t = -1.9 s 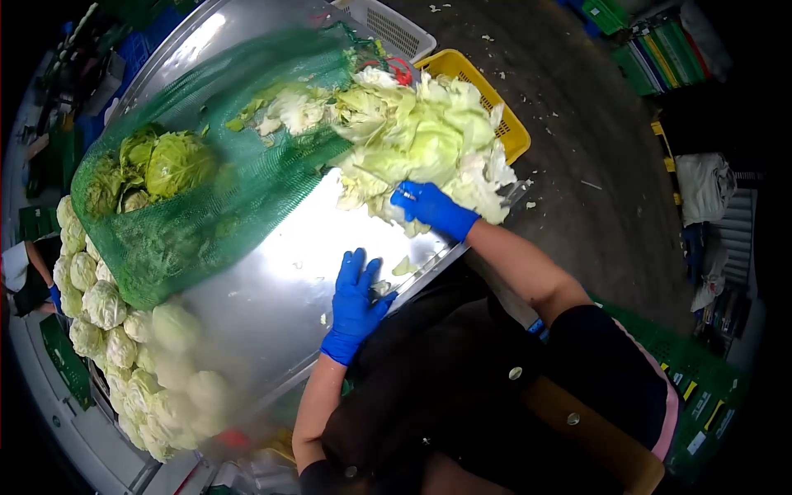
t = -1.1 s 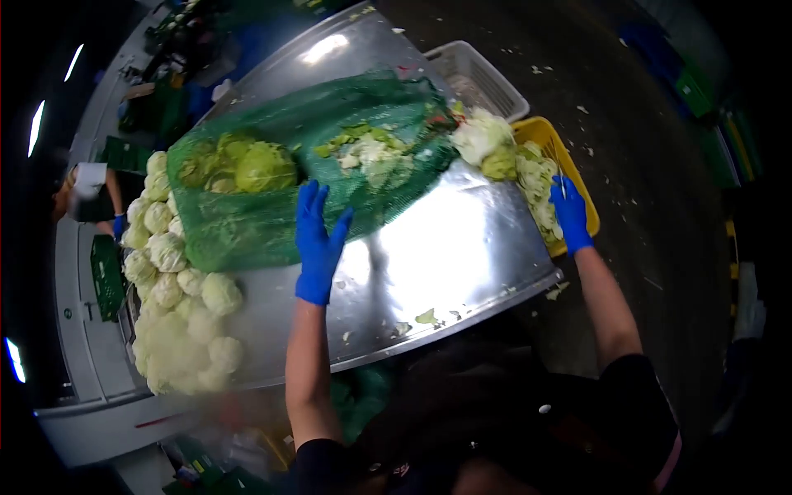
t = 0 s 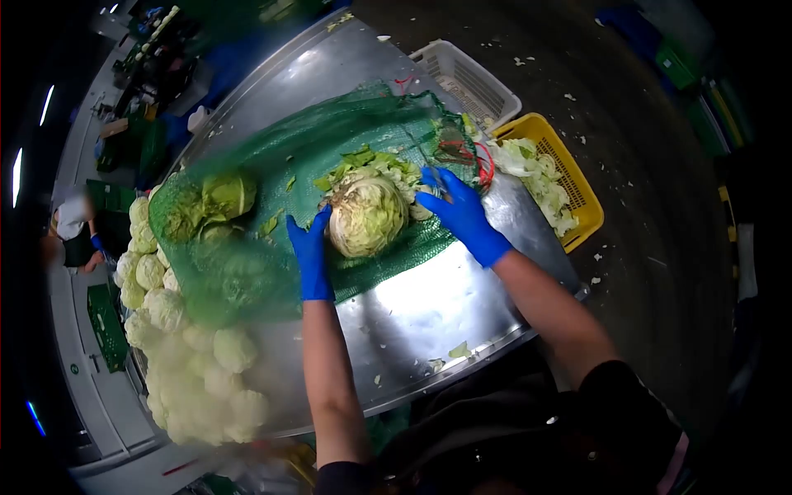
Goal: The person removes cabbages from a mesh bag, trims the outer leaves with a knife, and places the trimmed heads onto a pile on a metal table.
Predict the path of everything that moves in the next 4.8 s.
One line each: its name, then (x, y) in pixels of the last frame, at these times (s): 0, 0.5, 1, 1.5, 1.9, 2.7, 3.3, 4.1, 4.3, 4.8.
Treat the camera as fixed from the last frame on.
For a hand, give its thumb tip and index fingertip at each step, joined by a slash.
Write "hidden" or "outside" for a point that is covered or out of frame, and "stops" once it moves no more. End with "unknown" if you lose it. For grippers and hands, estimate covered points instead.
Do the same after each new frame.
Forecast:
cabbage head: (366, 215) (365, 214) (475, 283) (489, 266) (476, 258) (450, 258) (468, 297) (456, 308) (456, 301) (451, 311)
knife: (434, 176) (408, 176) (524, 274) (528, 266) (504, 254) (506, 259) (508, 264) (464, 291) (463, 286) (462, 272)
left hand: (314, 212)/(288, 214) (322, 242)/(329, 221) (494, 319)/(419, 276) (503, 274)/(451, 234) (484, 260)/(436, 225) (426, 245)/(416, 231) (495, 320)/(428, 283) (468, 324)/(408, 301) (465, 318)/(410, 296) (453, 321)/(382, 306)
right hand: (423, 203)/(427, 175) (397, 210)/(405, 193) (515, 295)/(511, 300) (531, 288)/(537, 279) (517, 276)/(520, 266) (496, 255)/(491, 244) (506, 278)/(502, 287) (482, 310)/(478, 266) (472, 262)/(472, 255) (462, 298)/(454, 262)

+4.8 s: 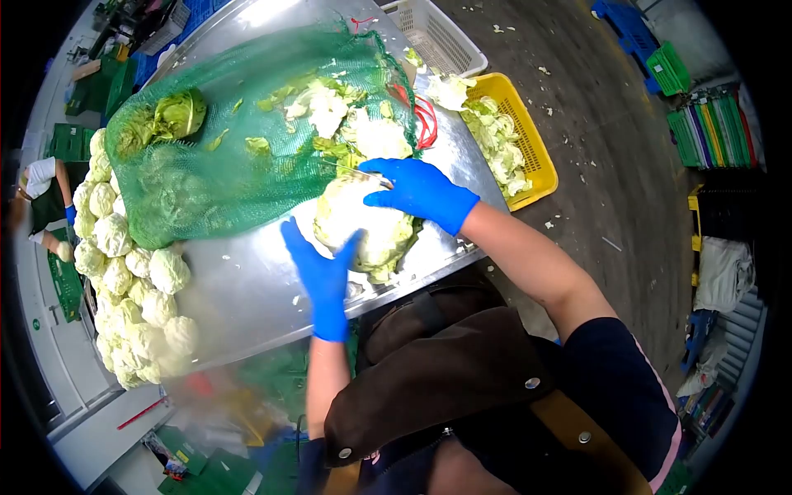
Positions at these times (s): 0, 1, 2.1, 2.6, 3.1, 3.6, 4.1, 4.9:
cabbage head: (363, 222) (364, 217) (353, 175) (367, 186) (381, 207) (373, 180) (381, 191) (359, 213)
knife: (374, 178) (405, 148) (343, 161) (359, 158) (375, 157) (392, 155) (410, 167) (434, 183)
left hand: (363, 232)/(295, 211) (372, 248)/(321, 182) (378, 182)/(312, 164) (386, 213)/(320, 177) (368, 230)/(340, 176) (400, 198)/(336, 170) (404, 207)/(342, 178) (365, 233)/(321, 197)
right hand: (369, 202)/(369, 170) (407, 159)/(421, 158) (361, 164)/(378, 148) (382, 145)/(397, 138) (363, 173)/(356, 139) (400, 180)/(421, 136) (398, 145)/(416, 146) (423, 199)/(421, 180)

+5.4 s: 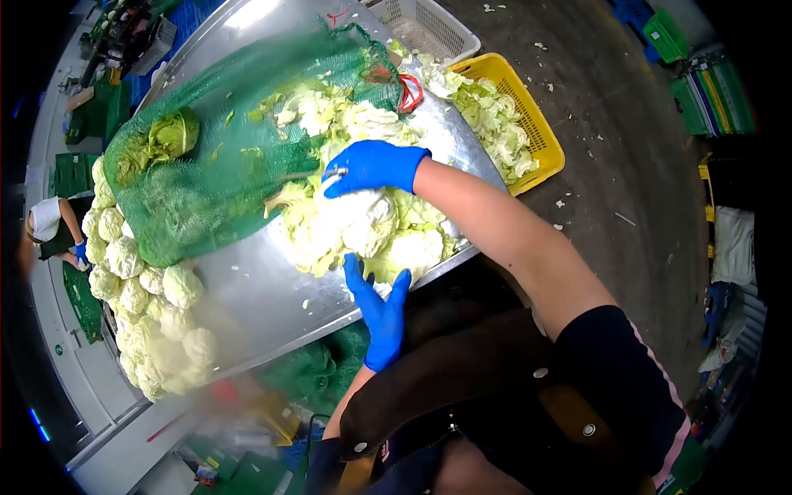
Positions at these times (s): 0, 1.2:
cabbage head: (359, 218) (346, 179)
left hand: (404, 274)/(347, 256) (378, 192)/(317, 186)
right hand: (332, 200)/(332, 181) (347, 158)/(358, 141)

